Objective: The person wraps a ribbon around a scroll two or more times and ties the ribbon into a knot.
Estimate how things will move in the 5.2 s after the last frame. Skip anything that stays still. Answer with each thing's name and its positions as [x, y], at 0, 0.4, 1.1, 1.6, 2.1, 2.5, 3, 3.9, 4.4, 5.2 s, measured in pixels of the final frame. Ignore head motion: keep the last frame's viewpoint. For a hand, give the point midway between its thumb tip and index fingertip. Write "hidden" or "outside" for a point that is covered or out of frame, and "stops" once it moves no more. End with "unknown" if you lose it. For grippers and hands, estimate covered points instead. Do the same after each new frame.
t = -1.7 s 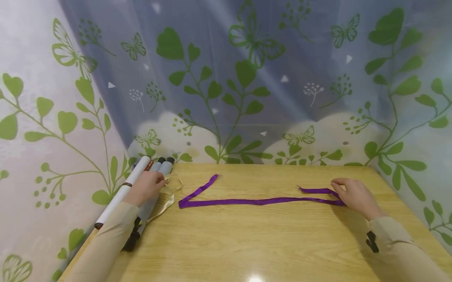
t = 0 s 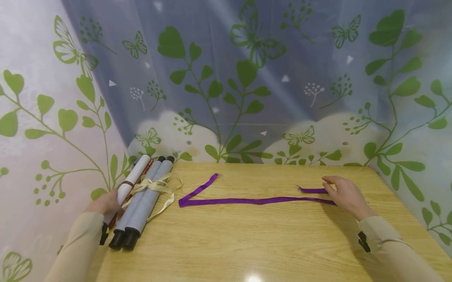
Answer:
white scroll with red trim: [124, 190] [123, 187] [121, 175] [142, 169] [171, 168] [194, 171] [223, 181] [255, 194] [261, 196] [265, 197]
purple ribbon: [263, 201] [263, 201] [263, 201] [263, 201] [263, 201] [263, 201] [263, 201] [266, 201] [270, 200] [272, 201]
left hand: [125, 200] [123, 197] [127, 191] [148, 181] [173, 181] [195, 181] [222, 187] [257, 198] [261, 199] [255, 194]
right hand: [318, 179] [317, 179] [316, 180] [310, 181] [293, 179] [280, 183] [263, 189] [259, 186] [263, 188] [271, 192]

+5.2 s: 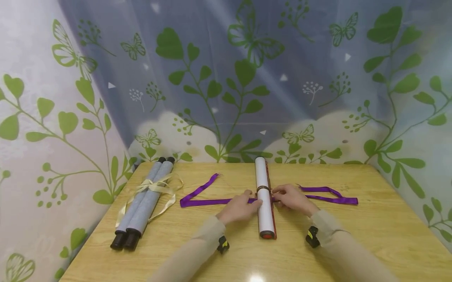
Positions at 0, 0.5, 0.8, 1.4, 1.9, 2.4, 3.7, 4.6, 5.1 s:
purple ribbon: [273, 200] [272, 200] [256, 199] [257, 192] [256, 192] [256, 190] [263, 179] stops
left hand: [255, 194] [249, 196] [248, 195] [253, 189] [248, 190] [240, 183] [257, 159] [254, 156] [257, 161]
right hand: [271, 191] [271, 194] [270, 191] [269, 186] [272, 188] [286, 181] [256, 166] [261, 158] [264, 156]

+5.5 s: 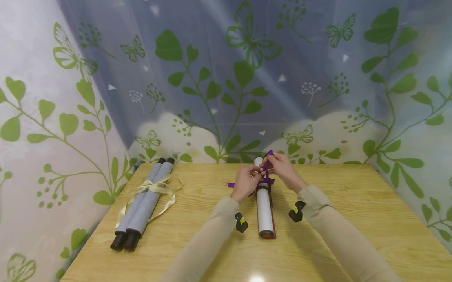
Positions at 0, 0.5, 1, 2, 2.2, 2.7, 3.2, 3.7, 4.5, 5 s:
left hand: [261, 170] [260, 171] [254, 168] [227, 174] [226, 179] [223, 182] [236, 182] [246, 189] [255, 168] [254, 166]
right hand: [263, 158] [264, 157] [272, 156] [317, 163] [319, 169] [318, 175] unknown

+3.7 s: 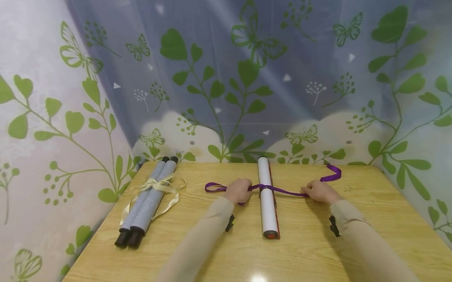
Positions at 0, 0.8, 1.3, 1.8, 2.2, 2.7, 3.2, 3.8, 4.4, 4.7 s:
left hand: [250, 188] [259, 168] [257, 166] [253, 161] [255, 164] [259, 165] [259, 167] stops
right hand: [300, 190] [303, 158] [309, 145] [297, 148] [288, 142] [282, 140] [274, 132] [262, 149] [260, 160] [260, 168]

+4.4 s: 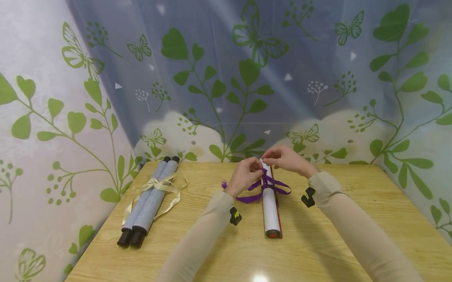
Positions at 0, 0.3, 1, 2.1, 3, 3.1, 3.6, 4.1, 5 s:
left hand: [262, 169] [263, 169] [255, 173] [252, 184] [250, 158] [251, 159] [268, 181] [265, 169] [262, 171]
right hand: [261, 160] [261, 167] [264, 164] [266, 165] [267, 162] [268, 162] [266, 162] [265, 162] [269, 185]

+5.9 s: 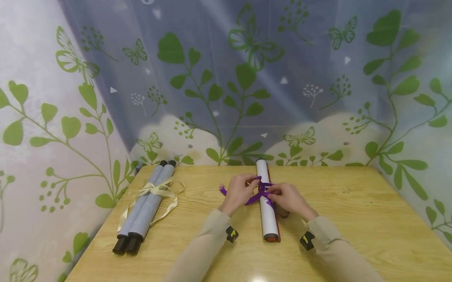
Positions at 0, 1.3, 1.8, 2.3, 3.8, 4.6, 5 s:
right hand: [266, 191] [270, 187] [270, 183] [271, 182] [270, 184] [268, 184] [268, 187]

